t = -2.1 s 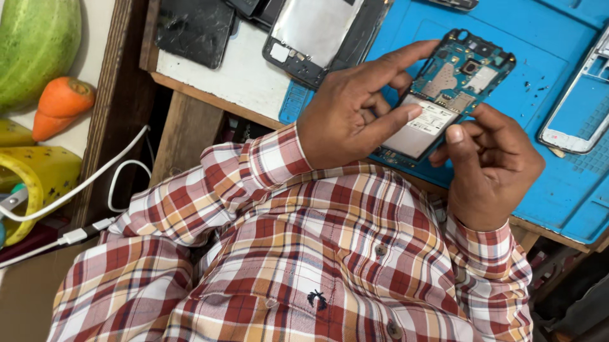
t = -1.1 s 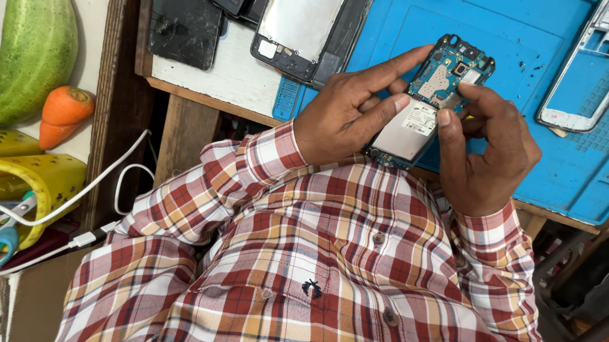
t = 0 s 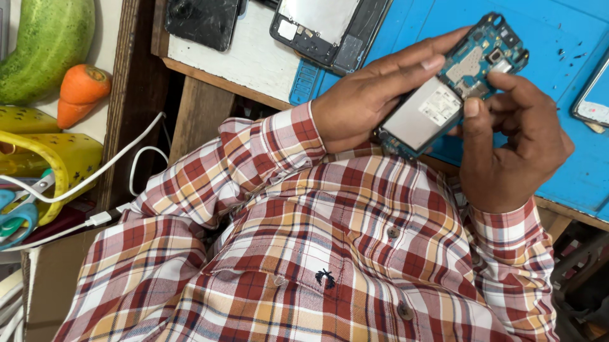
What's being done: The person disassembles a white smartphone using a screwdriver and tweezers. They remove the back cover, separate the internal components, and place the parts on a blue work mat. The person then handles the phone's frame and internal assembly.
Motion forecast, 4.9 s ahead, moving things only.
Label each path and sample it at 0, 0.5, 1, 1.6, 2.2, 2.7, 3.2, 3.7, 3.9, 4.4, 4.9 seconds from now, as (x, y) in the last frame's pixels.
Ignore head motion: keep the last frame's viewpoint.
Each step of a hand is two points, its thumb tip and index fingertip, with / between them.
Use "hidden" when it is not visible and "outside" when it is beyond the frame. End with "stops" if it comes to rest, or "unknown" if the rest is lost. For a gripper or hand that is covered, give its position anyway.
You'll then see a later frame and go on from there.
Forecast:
opened smartphone with blue circuit board: (451, 89) (438, 51) (441, 57) (449, 56) (446, 107) (444, 107) (446, 103) (445, 106) (445, 106) (457, 103) (467, 107)
left hand: (430, 65)/(464, 37) (411, 23)/(456, 14) (425, 32)/(455, 7) (424, 34)/(460, 5) (436, 74)/(479, 73) (434, 73)/(471, 72) (433, 68)/(474, 66) (438, 74)/(476, 71) (439, 74)/(478, 72) (440, 79)/(487, 72) (447, 101)/(489, 70)
right hand: (471, 104)/(492, 83) (414, 139)/(456, 111) (407, 139)/(431, 118) (407, 135)/(432, 123) (475, 115)/(536, 83) (450, 121)/(525, 86) (452, 115)/(490, 100) (456, 118)/(497, 103) (456, 120)/(500, 105) (466, 115)/(508, 98) (472, 112)/(514, 96)

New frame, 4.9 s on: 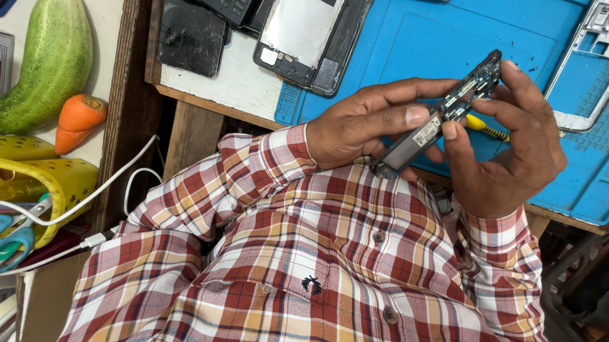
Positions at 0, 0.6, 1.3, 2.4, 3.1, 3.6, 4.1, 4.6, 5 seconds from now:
opened smartphone with blue circuit board: (440, 116) (444, 124) (424, 80) (440, 78) (440, 45) (448, 56) (449, 69) (455, 90) (449, 98)
left hand: (419, 111)/(457, 82) (424, 132)/(459, 86) (401, 64)/(433, 41) (408, 81)/(438, 54) (393, 67)/(414, 32) (403, 84)/(419, 33) (409, 93)/(424, 45) (413, 108)/(432, 68) (421, 114)/(426, 87)
right hand: (446, 121)/(481, 104) (443, 120)/(477, 102) (382, 160)/(413, 143) (387, 153)/(412, 143) (459, 111)/(482, 80) (450, 117)/(473, 89) (450, 121)/(468, 97) (475, 115)/(487, 94) (448, 119)/(477, 101)

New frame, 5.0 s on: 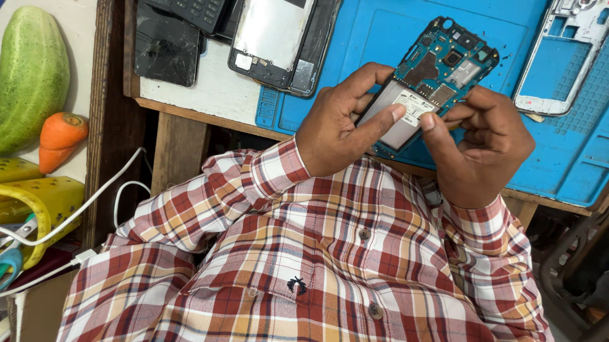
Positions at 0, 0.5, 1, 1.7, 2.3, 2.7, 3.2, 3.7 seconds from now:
opened smartphone with blue circuit board: (425, 92) (427, 95) (414, 99) (410, 108) (409, 106) (409, 104) (411, 102) (409, 97)
left hand: (399, 109)/(403, 82) (399, 114)/(395, 95) (398, 112)/(390, 103) (396, 118)/(389, 113) (396, 117)/(387, 109) (397, 112)/(396, 89) (396, 107)/(398, 73) (393, 102)/(397, 70)
right hand: (427, 112)/(454, 93) (426, 113)/(454, 93) (427, 111)/(471, 75) (420, 114)/(443, 97) (423, 114)/(450, 102) (418, 110)/(452, 96) (440, 107)/(468, 84) (451, 106)/(488, 72)

